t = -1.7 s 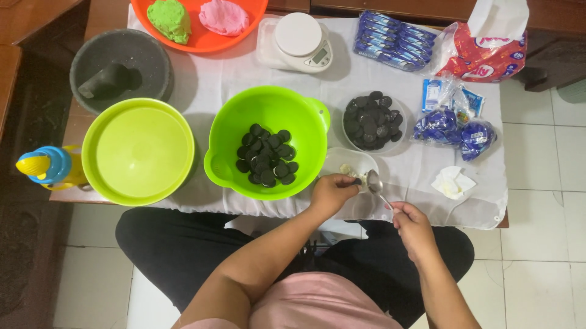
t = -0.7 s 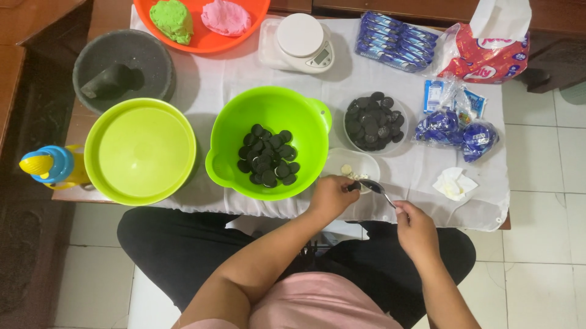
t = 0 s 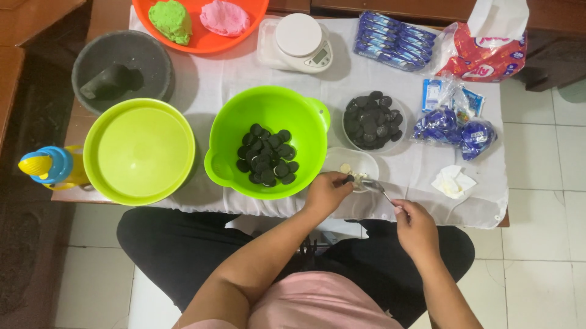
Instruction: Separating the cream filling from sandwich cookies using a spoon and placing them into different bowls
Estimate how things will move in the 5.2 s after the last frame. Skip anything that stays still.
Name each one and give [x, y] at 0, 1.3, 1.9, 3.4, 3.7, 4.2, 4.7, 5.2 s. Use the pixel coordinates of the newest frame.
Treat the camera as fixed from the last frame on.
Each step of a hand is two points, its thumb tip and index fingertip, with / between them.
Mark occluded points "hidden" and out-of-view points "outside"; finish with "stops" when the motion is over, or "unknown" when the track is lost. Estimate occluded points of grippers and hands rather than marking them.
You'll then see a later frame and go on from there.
dark cookie half: [349, 179] [354, 184] [363, 179] [348, 180] [349, 180] [345, 185] stops
left hand: [354, 188]/[349, 180] [368, 189]/[363, 184] [366, 183]/[361, 184] [353, 187]/[345, 178] [355, 188]/[346, 178] [350, 195]/[341, 184] stops
right hand: [397, 210]/[391, 202] [392, 210]/[390, 202] [393, 216]/[387, 209] [388, 209]/[381, 206] [386, 213]/[381, 211] [391, 206]/[384, 207] [399, 198]/[397, 199] [391, 199]/[389, 199]

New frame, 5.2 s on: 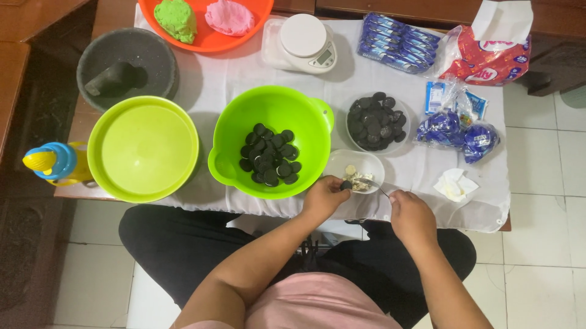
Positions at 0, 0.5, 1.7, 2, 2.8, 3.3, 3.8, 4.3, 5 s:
metal spoon: [380, 189] [389, 186] [382, 192] [380, 196] [391, 194] [388, 184] [388, 184] [395, 180] [396, 184]
dark cookie half: [346, 185] [345, 185] [362, 182] [364, 181] [357, 184] [347, 185] stops
left hand: [351, 194]/[343, 185] [350, 194]/[342, 185] [363, 190]/[359, 180] [366, 187]/[361, 179] [359, 193]/[355, 178] [350, 194]/[344, 182] stops
right hand: [395, 199]/[392, 199] [406, 199]/[403, 199] [397, 203]/[389, 199] [396, 208]/[388, 203] [403, 208]/[396, 200] [407, 194]/[400, 192] [403, 192]/[398, 191] [411, 184]/[409, 185] [418, 185]/[412, 183]

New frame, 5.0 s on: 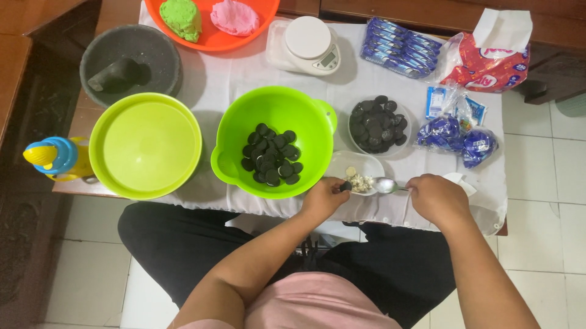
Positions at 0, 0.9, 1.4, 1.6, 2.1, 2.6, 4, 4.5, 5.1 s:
metal spoon: [397, 187] [404, 174] [370, 169] [351, 168] [325, 147] [320, 151] [315, 177] [316, 176] [322, 173]
dark cookie half: [345, 186] [379, 134] hidden hidden hidden hidden hidden hidden hidden
left hand: [349, 196]/[343, 185] [377, 142]/[376, 127] [275, 145]/[276, 144] [274, 142]/[275, 141] [296, 165]/[296, 159] [299, 168]/[295, 161] [292, 174]/[287, 152] [295, 176]/[292, 157] [301, 179]/[301, 162]
right hand: [419, 189]/[413, 187] [407, 194]/[401, 187] [374, 190]/[367, 186] [349, 193]/[346, 187] [308, 170]/[311, 162] [305, 171]/[305, 165] [327, 203]/[317, 194] [326, 202]/[317, 193] [330, 198]/[324, 189]

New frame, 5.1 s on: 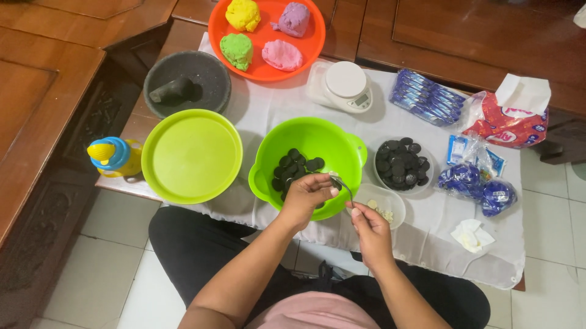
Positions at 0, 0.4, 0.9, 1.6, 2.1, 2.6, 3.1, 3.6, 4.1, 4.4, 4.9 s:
metal spoon: [349, 191] [366, 184] [438, 155] [360, 177] [360, 175] [417, 163] [353, 189] [348, 192] [353, 190] [351, 189] [366, 185]
cream-side cookie half: [335, 185] [350, 201] [423, 164] hidden hidden hidden hidden hidden hidden hidden hidden
cream-side cookie half: hidden hidden hidden [334, 183] [339, 188] [333, 190] [326, 174] [332, 183] [337, 185] [341, 190] [352, 198]
dark cookie half: hidden hidden hidden [335, 182] [344, 186] [400, 173] hidden hidden hidden hidden hidden
left hand: [331, 193]/[332, 178] [355, 214]/[354, 190] [318, 177]/[318, 166] [333, 190]/[332, 181] [336, 192]/[337, 185] [329, 193]/[332, 184] [326, 185]/[322, 170] [334, 192]/[328, 176] [338, 196]/[333, 176] [340, 201]/[333, 173] [353, 210]/[353, 187]
right hand: [355, 215]/[349, 206] [355, 201]/[352, 202] [421, 164]/[424, 162] [343, 199]/[346, 188] [350, 194]/[349, 189] [400, 175]/[398, 174] [361, 211]/[351, 207] [355, 212]/[346, 207] [359, 209]/[349, 203] [357, 209]/[347, 205] [359, 201]/[352, 205]

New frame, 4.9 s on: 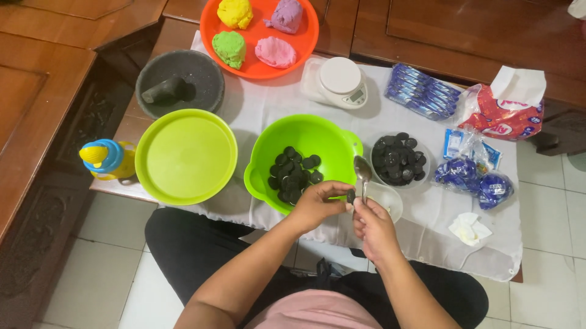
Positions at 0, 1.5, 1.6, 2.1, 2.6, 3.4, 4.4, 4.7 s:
metal spoon: [364, 183] [358, 170] [353, 172] [372, 165] [403, 169] [426, 179] [343, 180] [342, 182]
cream-side cookie half: hidden [334, 178] [334, 183] [344, 183] [371, 178] [401, 182] [319, 160] [321, 163]
dark cookie half: hidden [334, 177] [333, 182] [334, 186] [338, 176] [395, 166] hidden hidden
left hand: [352, 209]/[352, 185] [334, 184]/[330, 178] [334, 188]/[330, 182] [334, 193]/[333, 182] [343, 185]/[340, 171] [391, 176]/[394, 162] [321, 170]/[313, 154] [325, 172]/[316, 156]
right hand: [358, 200]/[350, 203] [341, 193]/[344, 183] [338, 194]/[341, 185] [352, 187]/[353, 184] [381, 183]/[382, 183] [409, 188]/[410, 193] [353, 200]/[343, 197] [351, 202]/[342, 199]

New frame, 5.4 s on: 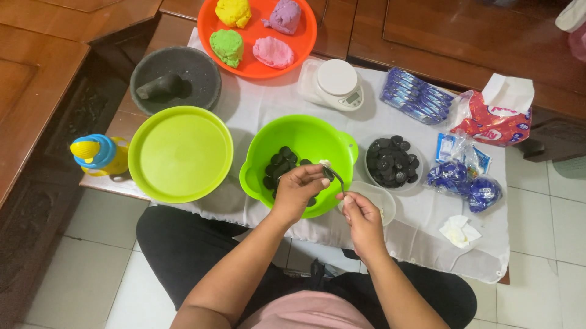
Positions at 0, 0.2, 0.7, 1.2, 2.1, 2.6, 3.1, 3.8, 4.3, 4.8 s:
metal spoon: [340, 181] [341, 184] [346, 183] [351, 180] [422, 153] [423, 176] [378, 168] [339, 173] [363, 161] [419, 158]
cream-side cookie half: [327, 174] [324, 171] [335, 187] [334, 189] [410, 163] hidden hidden hidden hidden hidden
cream-side cookie half: hidden hidden hidden hidden hidden hidden [331, 168] [327, 179] [327, 182] [321, 182]
dark cookie half: hidden hidden hidden hidden hidden hidden [332, 167] [328, 178] [337, 176] [400, 165]
left hand: [328, 184]/[322, 168] [323, 180]/[318, 164] [334, 196]/[330, 172] [330, 193]/[336, 170] [315, 169]/[314, 154] [306, 172]/[310, 173] [332, 170]/[329, 161] [327, 186]/[325, 177] [325, 184]/[328, 175] [318, 185]/[322, 172]
right hand: [347, 200]/[338, 196] [348, 205]/[338, 202] [351, 202]/[342, 198] [357, 200]/[348, 197] [411, 162]/[411, 162] [406, 188]/[406, 183] [360, 186]/[361, 177] [330, 191]/[332, 183] [346, 181]/[346, 176] [400, 165]/[401, 167]

